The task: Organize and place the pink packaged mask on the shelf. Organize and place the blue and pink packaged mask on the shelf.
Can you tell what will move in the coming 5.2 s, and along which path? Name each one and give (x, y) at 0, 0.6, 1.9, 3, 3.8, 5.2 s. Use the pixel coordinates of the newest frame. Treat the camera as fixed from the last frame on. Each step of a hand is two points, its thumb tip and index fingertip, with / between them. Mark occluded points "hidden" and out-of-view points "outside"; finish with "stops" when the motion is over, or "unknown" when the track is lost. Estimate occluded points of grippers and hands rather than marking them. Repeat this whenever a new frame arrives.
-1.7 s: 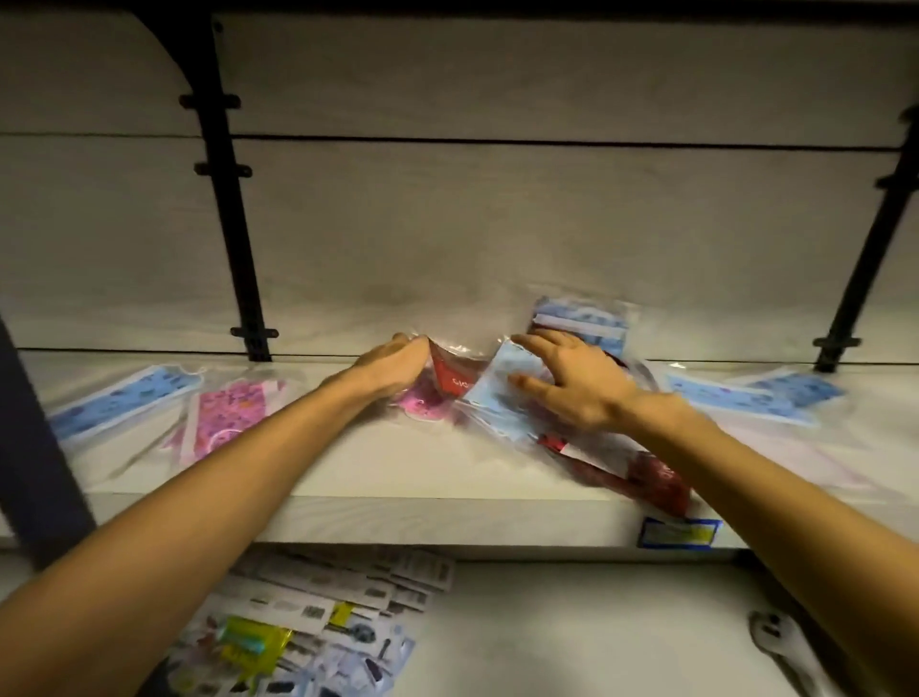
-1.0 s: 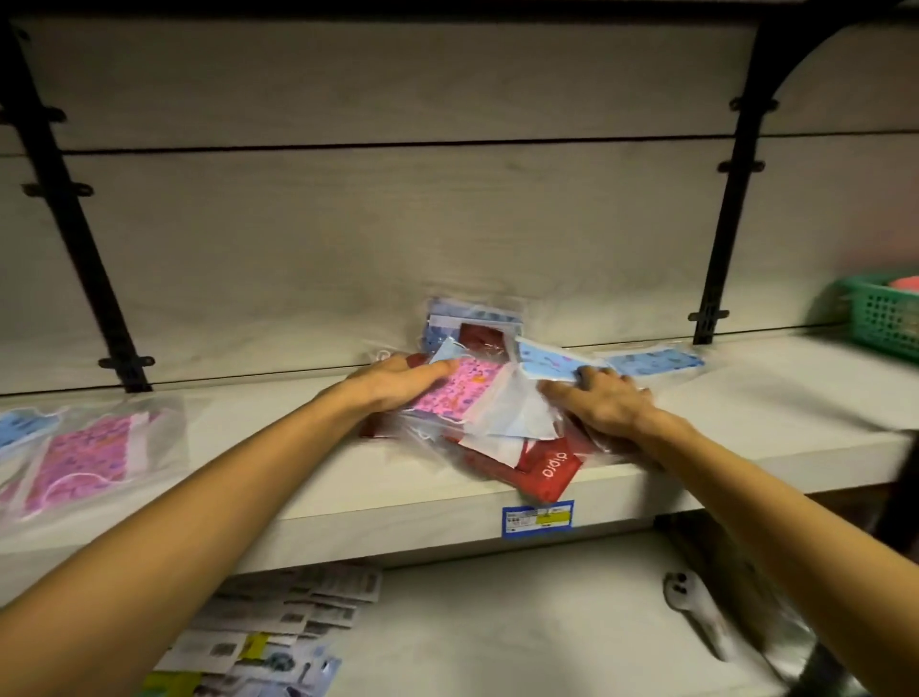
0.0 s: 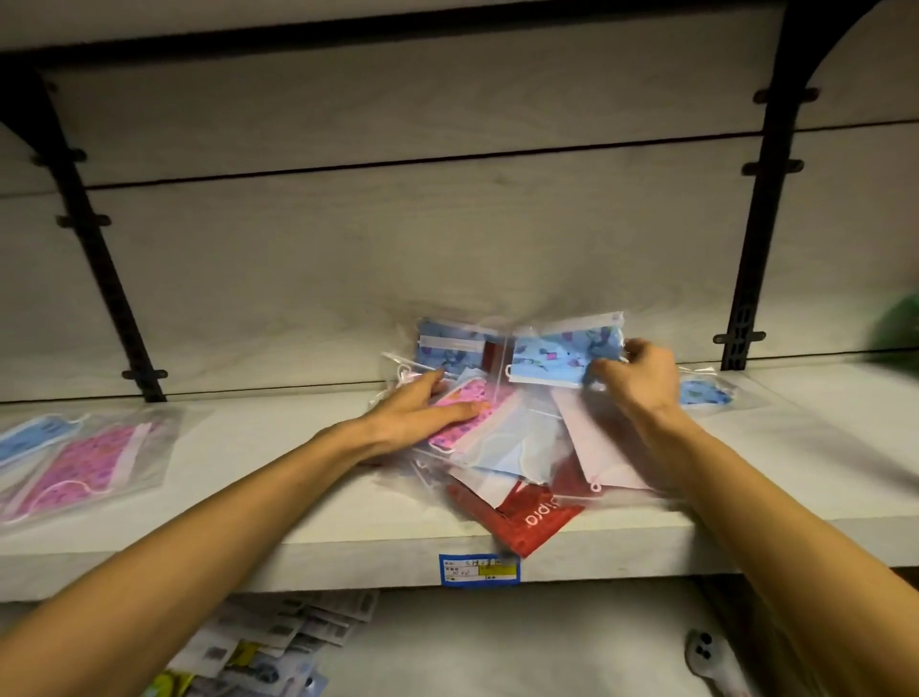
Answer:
pink patterned packaged mask: (462, 410) (400, 380) (72, 456) hidden (181, 448) (181, 448)
blue cartoon-print packaged mask: (567, 352) (540, 328) (241, 372) outside outside (19, 446)
left hand: (487, 415)/(449, 379) (397, 387)/(371, 352) (46, 494)/(27, 409) outside outside outside
right hand: (591, 373)/(596, 362) (562, 355)/(564, 337) (240, 416)/(256, 399) outside outside outside

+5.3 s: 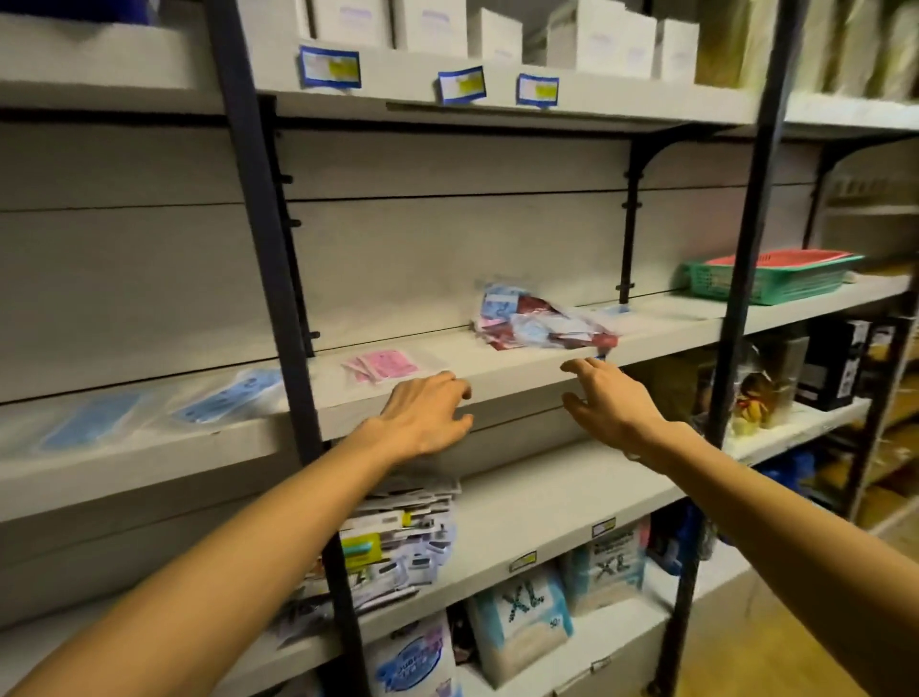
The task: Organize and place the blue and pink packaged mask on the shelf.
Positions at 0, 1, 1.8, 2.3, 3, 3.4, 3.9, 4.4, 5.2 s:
pink patterned packaged mask: hidden (600, 312) (616, 279) (594, 272) (497, 300) (353, 372) (153, 413) (173, 380) (158, 384)
light blue printed packaged mask: hidden hidden (597, 299) (550, 268) (462, 319) (303, 405) (51, 454) (69, 400) (67, 411)
left hand: (474, 413)/(469, 389) (545, 308)/(557, 298) (559, 295)/(560, 297) (522, 273)/(521, 279) (436, 316)/(426, 331) (280, 421)/(275, 420) (16, 460)/(4, 462) (29, 404)/(19, 402) (106, 395)/(112, 386)
right hand: (564, 396)/(564, 365) (590, 323)/(607, 318) (625, 289)/(619, 285) (599, 274)/(592, 277) (508, 310)/(507, 303) (372, 373)/(366, 362) (176, 401)/(182, 370) (187, 378)/(204, 347) (181, 375)/(196, 337)

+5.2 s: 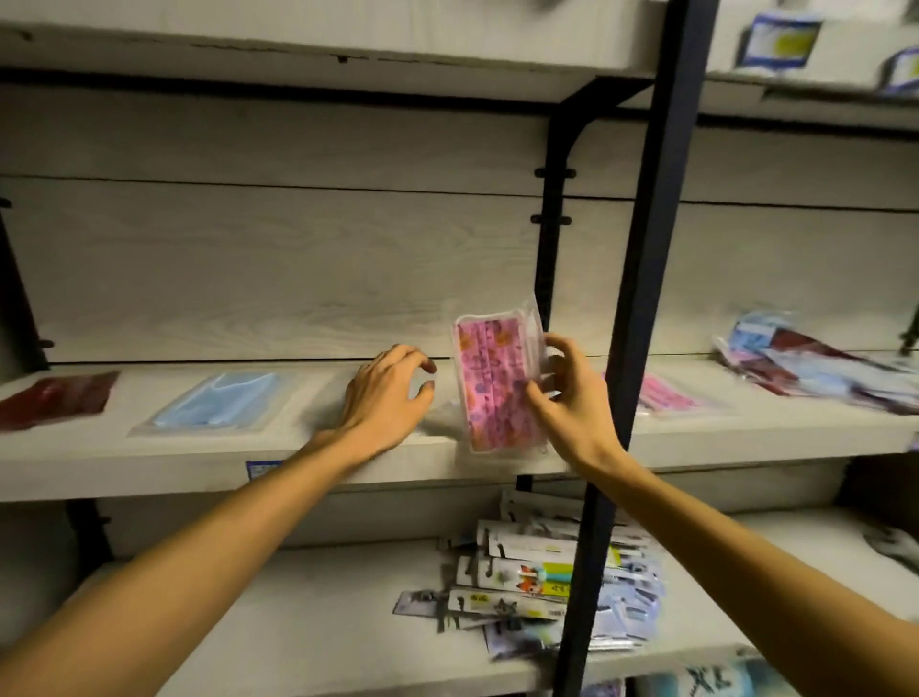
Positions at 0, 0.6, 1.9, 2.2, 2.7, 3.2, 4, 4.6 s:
pink patterned packaged mask: (498, 382) (791, 445) (637, 390) stops
light blue printed packaged mask: (845, 370) (845, 370) (845, 370) (845, 370) (848, 366) (874, 366) (820, 332) (840, 344)
plain blue packaged mask: (871, 378) (871, 378) (871, 378) (875, 372) (892, 361) outside outside outside
left hand: (430, 381)/(431, 371) (731, 466)/(728, 444) (802, 359)/(782, 350) (826, 362)/(802, 357) (815, 361)/(798, 337) (865, 379)/(822, 362) (802, 347)/(794, 345) (815, 369)/(811, 365)
right hand: (522, 377)/(535, 338) (839, 440)/(844, 421) (846, 359)/(841, 348) (867, 377)/(840, 361) (877, 356)/(861, 336) outside/(887, 372) outside/(913, 345) outside

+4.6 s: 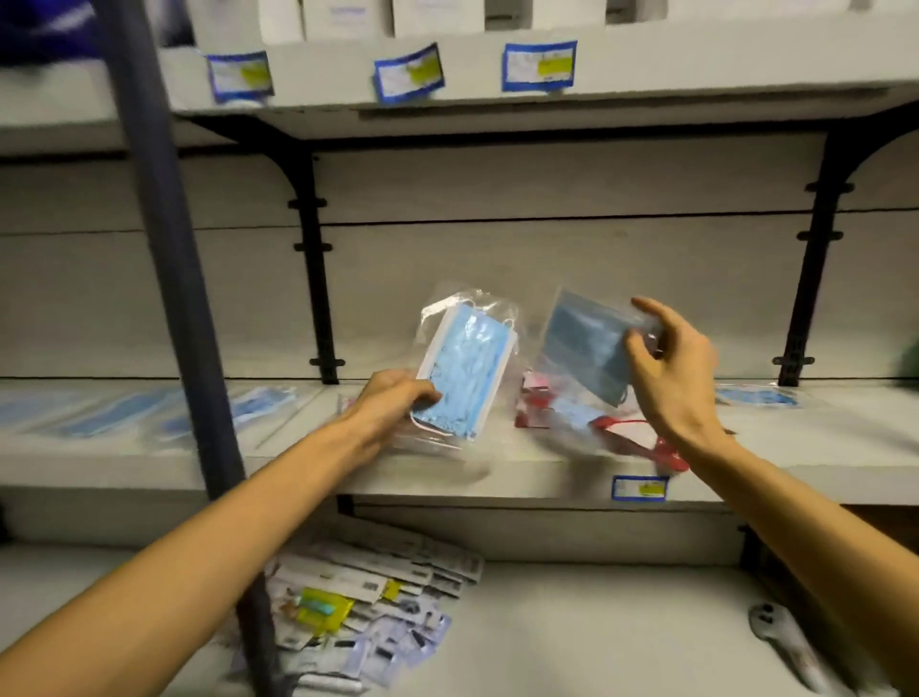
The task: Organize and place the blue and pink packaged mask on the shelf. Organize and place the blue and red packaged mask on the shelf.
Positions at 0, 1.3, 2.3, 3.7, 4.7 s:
light blue printed packaged mask: (467, 369) (30, 432) (111, 416) stops
plain blue packaged mask: (589, 345) (89, 387) (16, 357) outside outside
left hand: (435, 396)/(440, 391) outside outside (56, 483)/(86, 464) (540, 412)/(539, 397)
right hand: (632, 334)/(635, 300) (137, 383)/(143, 369) (66, 365)/(71, 353) (120, 541)/(162, 510) (614, 427)/(662, 395)

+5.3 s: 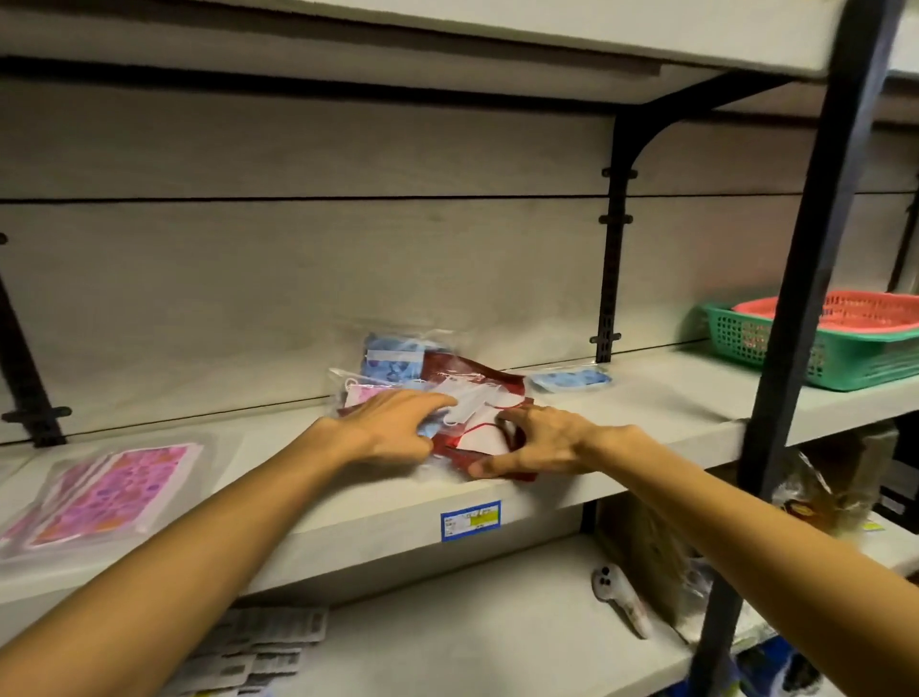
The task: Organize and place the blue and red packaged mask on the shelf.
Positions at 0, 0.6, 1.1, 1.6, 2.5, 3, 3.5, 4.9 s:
light blue printed packaged mask: (428, 420) (417, 409) (317, 364) outside outside outside outside outside
red packaged mask: (481, 435) (492, 404) (484, 328) (46, 491) outside outside outside outside
left hand: (422, 444)/(456, 399) (374, 415)/(383, 412) (270, 407)/(256, 384) outside outside outside outside outside
right hand: (469, 466)/(496, 428) (514, 411)/(499, 409) (509, 333)/(491, 329) (105, 484)/(61, 479) outside outside outside outside

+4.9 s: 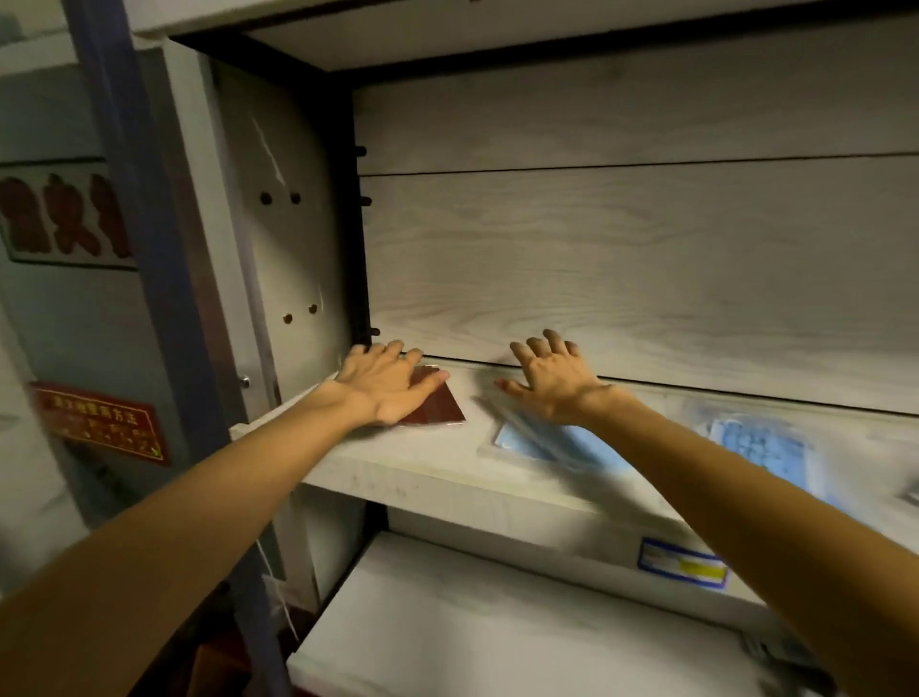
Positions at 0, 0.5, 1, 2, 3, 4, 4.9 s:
left hand: (443, 373)/(417, 350) (708, 456)/(655, 397) outside outside outside outside outside
right hand: (497, 377)/(516, 343) (820, 478)/(830, 420) unknown

